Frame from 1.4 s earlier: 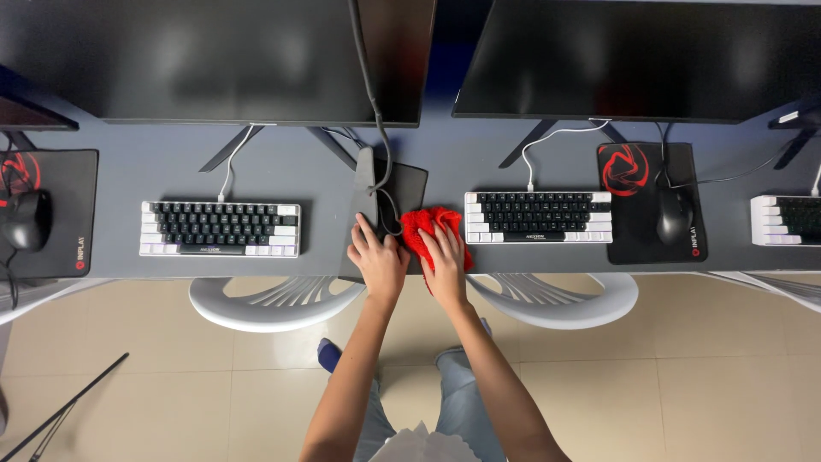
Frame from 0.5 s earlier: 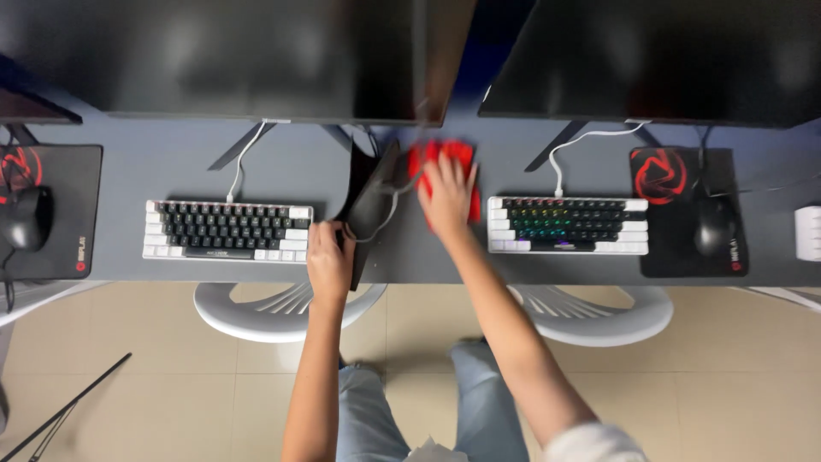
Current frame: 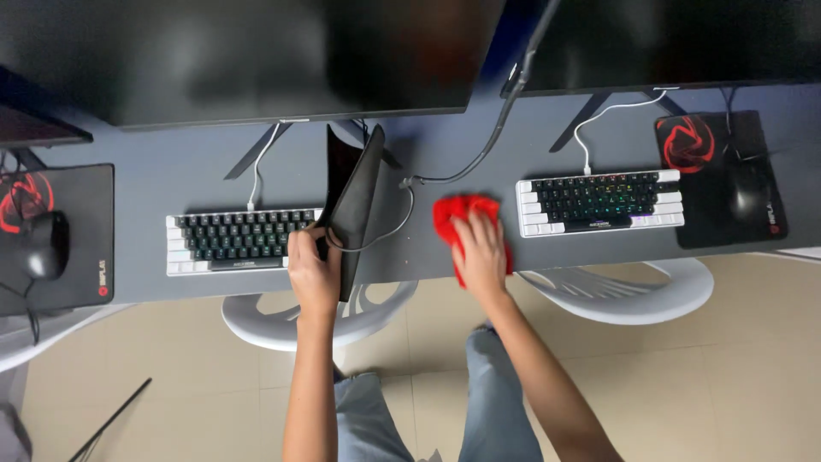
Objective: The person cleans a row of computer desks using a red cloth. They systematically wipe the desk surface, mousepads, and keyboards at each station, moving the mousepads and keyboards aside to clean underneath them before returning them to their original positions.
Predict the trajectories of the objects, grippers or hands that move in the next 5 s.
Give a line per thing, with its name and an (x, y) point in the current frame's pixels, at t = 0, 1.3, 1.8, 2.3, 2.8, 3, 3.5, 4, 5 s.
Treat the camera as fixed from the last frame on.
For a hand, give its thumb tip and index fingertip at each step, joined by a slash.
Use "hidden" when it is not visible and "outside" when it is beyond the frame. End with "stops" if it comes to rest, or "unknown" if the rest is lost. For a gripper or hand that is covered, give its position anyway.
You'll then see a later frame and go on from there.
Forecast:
red cloth: (470, 228) (381, 221) (369, 161) (419, 291) (465, 295) (480, 304) (478, 301) (479, 313) (328, 333)
black mousepad with red logo: (353, 205) (322, 207) (328, 204) (397, 194) (407, 199) (405, 202) (408, 207) (409, 209) (400, 213)
left hand: (332, 231)/(321, 236) (300, 239)/(291, 242) (304, 237)/(293, 241) (382, 223)/(373, 225) (396, 228)/(389, 226) (396, 227)/(390, 225) (362, 229)/(363, 214) (355, 233)/(350, 210) (225, 288)/(197, 221)
right hand: (456, 243)/(457, 218) (359, 250)/(356, 225) (350, 178)/(345, 151) (400, 313)/(392, 289) (459, 297)/(463, 277) (481, 288)/(485, 269) (482, 282)/(474, 258) (482, 297)/(477, 285) (332, 319)/(341, 298)

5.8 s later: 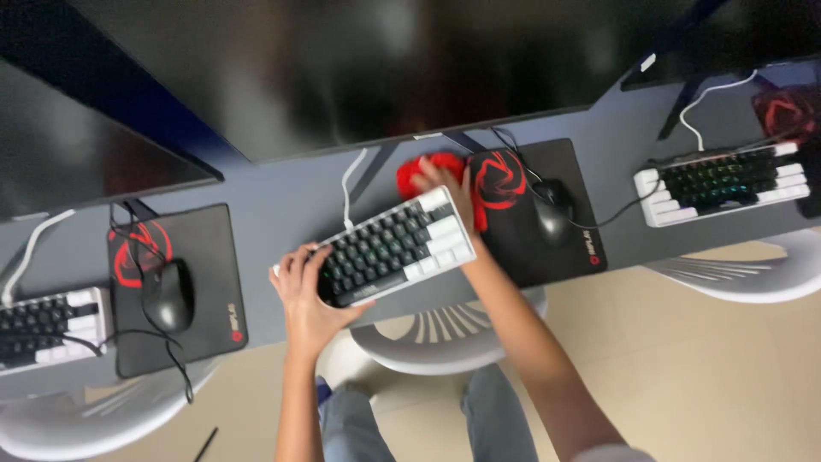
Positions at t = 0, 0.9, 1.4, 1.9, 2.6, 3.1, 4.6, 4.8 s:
red cloth: (439, 182) (361, 185) (451, 292) (379, 329) (363, 240) (370, 158) (248, 219) (241, 245)
black and white keyboard: (375, 254) (369, 250) (386, 255) (390, 246) (398, 246) stops
black mousepad with red logo: (177, 290) (177, 290) (177, 290) (177, 290) (177, 290) (177, 290) (157, 297) (166, 293)
left hand: (369, 297)/(327, 248) (355, 302)/(314, 246) (376, 307)/(339, 250) (384, 286)/(361, 230) (349, 277)/(318, 231) (271, 241)/(254, 213) (119, 349)/(99, 331) (127, 352)/(89, 336)
right hand: (415, 201)/(414, 176) (348, 230)/(351, 212) (409, 258)/(416, 245) (372, 352)/(362, 334) (362, 229)/(374, 205) (340, 144)/(351, 126) (236, 234)/(229, 210) (234, 267)/(222, 243)

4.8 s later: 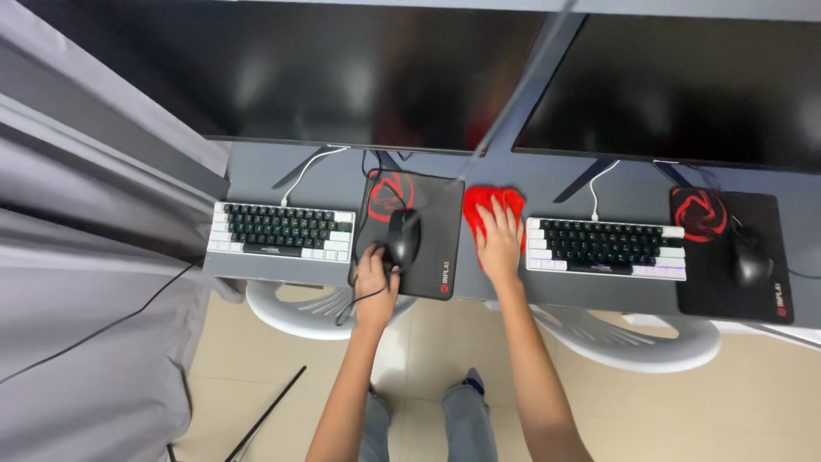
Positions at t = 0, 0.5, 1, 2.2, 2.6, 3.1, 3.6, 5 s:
red cloth: (494, 212) (494, 254) (494, 254) (449, 206) (423, 159) (408, 211) (390, 231) (497, 228)
black mousepad with red logo: (409, 234) (409, 232) (410, 231) (396, 224) (374, 221) (341, 240) (336, 250) (421, 230)
left hand: (394, 269)/(376, 249) (367, 287)/(356, 272) (377, 258)/(368, 244) (396, 227)/(382, 221) (369, 217)/(360, 216) (332, 236)/(325, 238) (325, 248)/(322, 251) (418, 231)/(405, 232)
right hand: (479, 228)/(480, 206) (455, 266)/(456, 246) (441, 255)/(449, 243) (430, 223)/(432, 199) (397, 151)/(396, 142) (385, 225)/(389, 203) (375, 243)/(375, 222) (484, 239)/(498, 215)

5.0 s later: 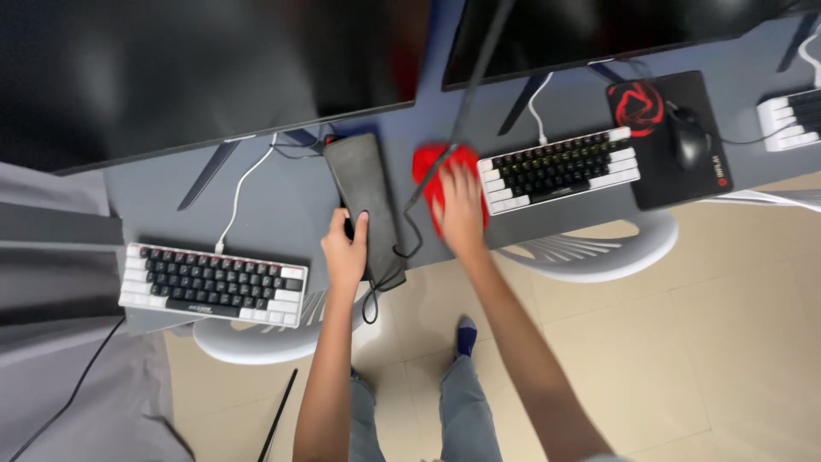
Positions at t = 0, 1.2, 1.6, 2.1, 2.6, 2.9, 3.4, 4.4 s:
red cloth: (446, 182) (448, 193) (472, 241) (475, 253) (464, 230) (459, 244) (458, 290) (406, 318)
black mousepad with red logo: (366, 209) (405, 219) (416, 217) (401, 214) (400, 223) (368, 225) (353, 225) (339, 219)
black wired mouse: hidden hidden hidden hidden (388, 218) (365, 214) stops
left hand: (363, 214)/(349, 219) (392, 219)/(378, 222) (395, 219)/(382, 221) (385, 216)/(372, 223) (358, 226)/(355, 210) (329, 243)/(322, 220) (322, 238)/(316, 218) (318, 253)/(314, 234)
right hand: (436, 199)/(444, 168) (429, 206)/(445, 180) (473, 272)/(479, 247) (464, 273)/(471, 249) (453, 246)/(461, 220) (458, 253)/(465, 230) (459, 296)/(466, 269) (404, 328)/(404, 299)

